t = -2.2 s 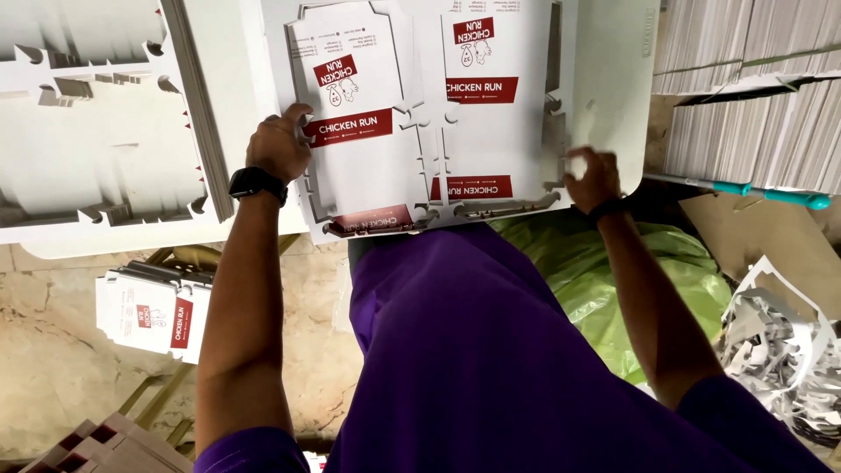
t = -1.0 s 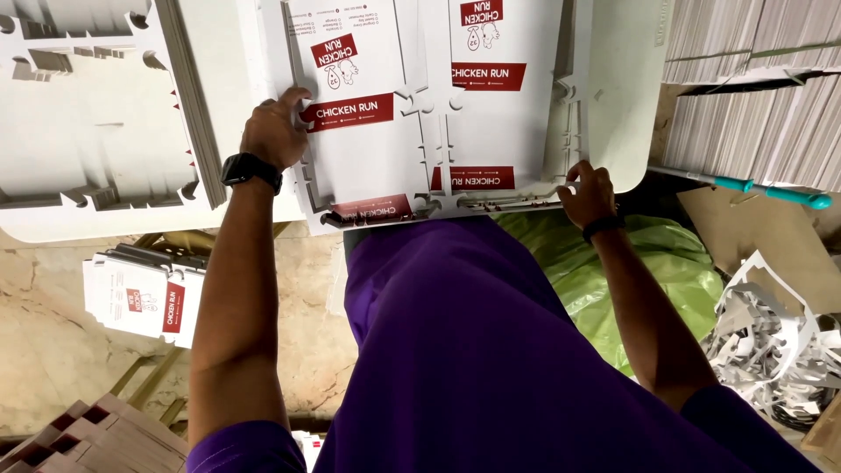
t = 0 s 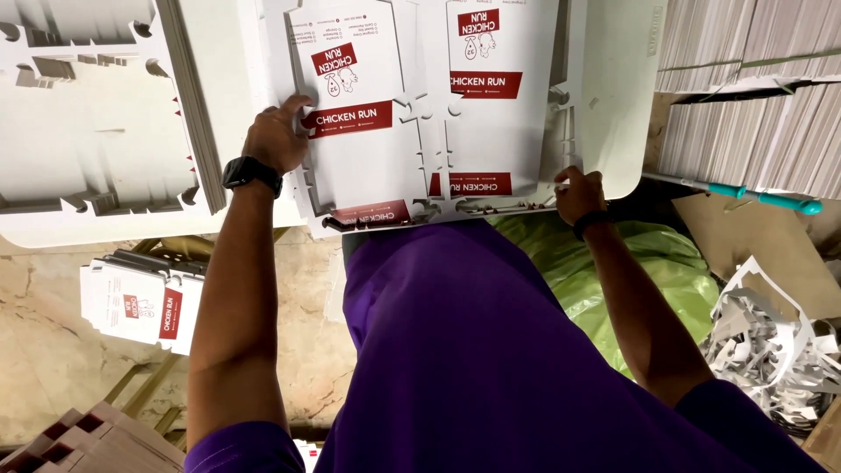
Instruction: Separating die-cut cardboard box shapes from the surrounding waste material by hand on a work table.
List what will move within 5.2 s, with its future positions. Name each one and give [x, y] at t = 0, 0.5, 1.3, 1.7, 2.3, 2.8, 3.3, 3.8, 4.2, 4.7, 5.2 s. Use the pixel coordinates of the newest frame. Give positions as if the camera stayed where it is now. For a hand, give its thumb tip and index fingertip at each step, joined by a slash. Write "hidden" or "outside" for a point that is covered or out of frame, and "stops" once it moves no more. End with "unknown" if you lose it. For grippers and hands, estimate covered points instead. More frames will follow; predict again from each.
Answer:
white cardboard waste frame: [427, 101] [427, 103] [425, 100] [424, 99] [431, 109] [438, 56] [167, 88] outside outside outside [9, 52]
left hand: [301, 136]/[308, 105] [301, 135]/[309, 103] [292, 121]/[308, 95] [295, 130]/[307, 93] [297, 130]/[310, 96] [214, 155]/[222, 107] [51, 304]/[36, 262] outside outside outside [43, 232]/[17, 215]
right hand: [560, 189]/[559, 182] [558, 217]/[559, 181] [559, 119]/[559, 79] [554, 114]/[556, 85] [588, 105]/[582, 70] [663, 18]/outside outside outside outside outside outside

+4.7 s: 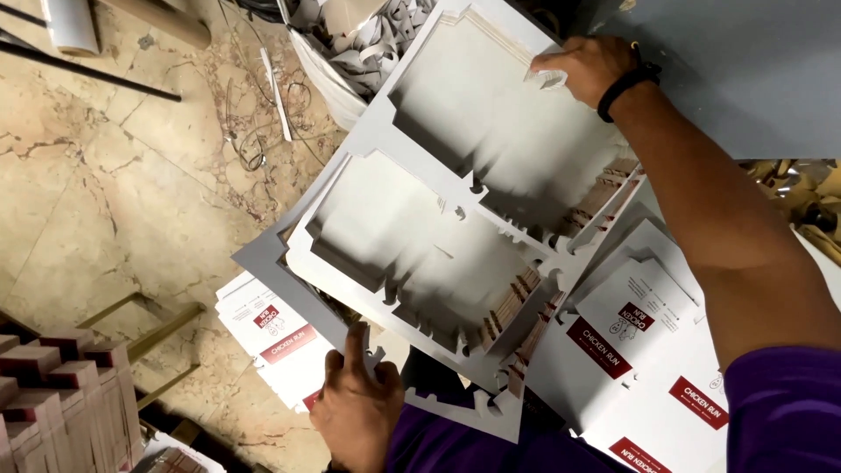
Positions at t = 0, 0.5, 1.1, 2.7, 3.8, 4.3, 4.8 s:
white cardboard waste frame: [460, 204] [462, 197] [462, 191] [474, 189] stops
die-cut Chicken Run box blanks: [599, 346] [599, 346] [599, 346] [599, 346] [630, 454] outside [255, 397]
left hand: [374, 373]/[360, 329] [388, 344]/[374, 311] [406, 302]/[386, 283] [598, 442]/[595, 433] outside outside outside
right hand: [584, 69]/[535, 71] [589, 72]/[536, 66] [589, 71]/[540, 68] outside outside outside outside

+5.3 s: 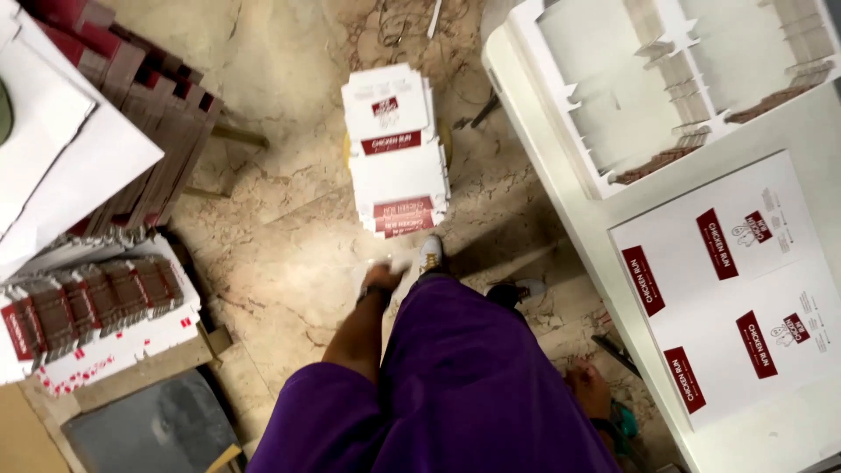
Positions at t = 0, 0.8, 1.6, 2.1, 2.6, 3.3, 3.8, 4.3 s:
stack of printed rectangular cardboard sheets: [740, 292] [740, 292] [719, 291] [717, 286] [721, 290] [718, 295] [724, 294] [766, 313]
left hand: [406, 259]/[388, 259] [561, 252]/[542, 254] [611, 230]/[594, 206] [616, 231]/[597, 209] [623, 227]/[607, 211] [597, 252]/[585, 228] [614, 260]/[593, 235] [705, 284]/[675, 268]
right hand: [571, 363]/[569, 362] [577, 412]/[577, 411] [682, 404]/[703, 407] [668, 394]/[688, 400] [678, 398]/[687, 403] [707, 414]/[700, 408] [699, 407]/[699, 404] [717, 416]/[716, 415]

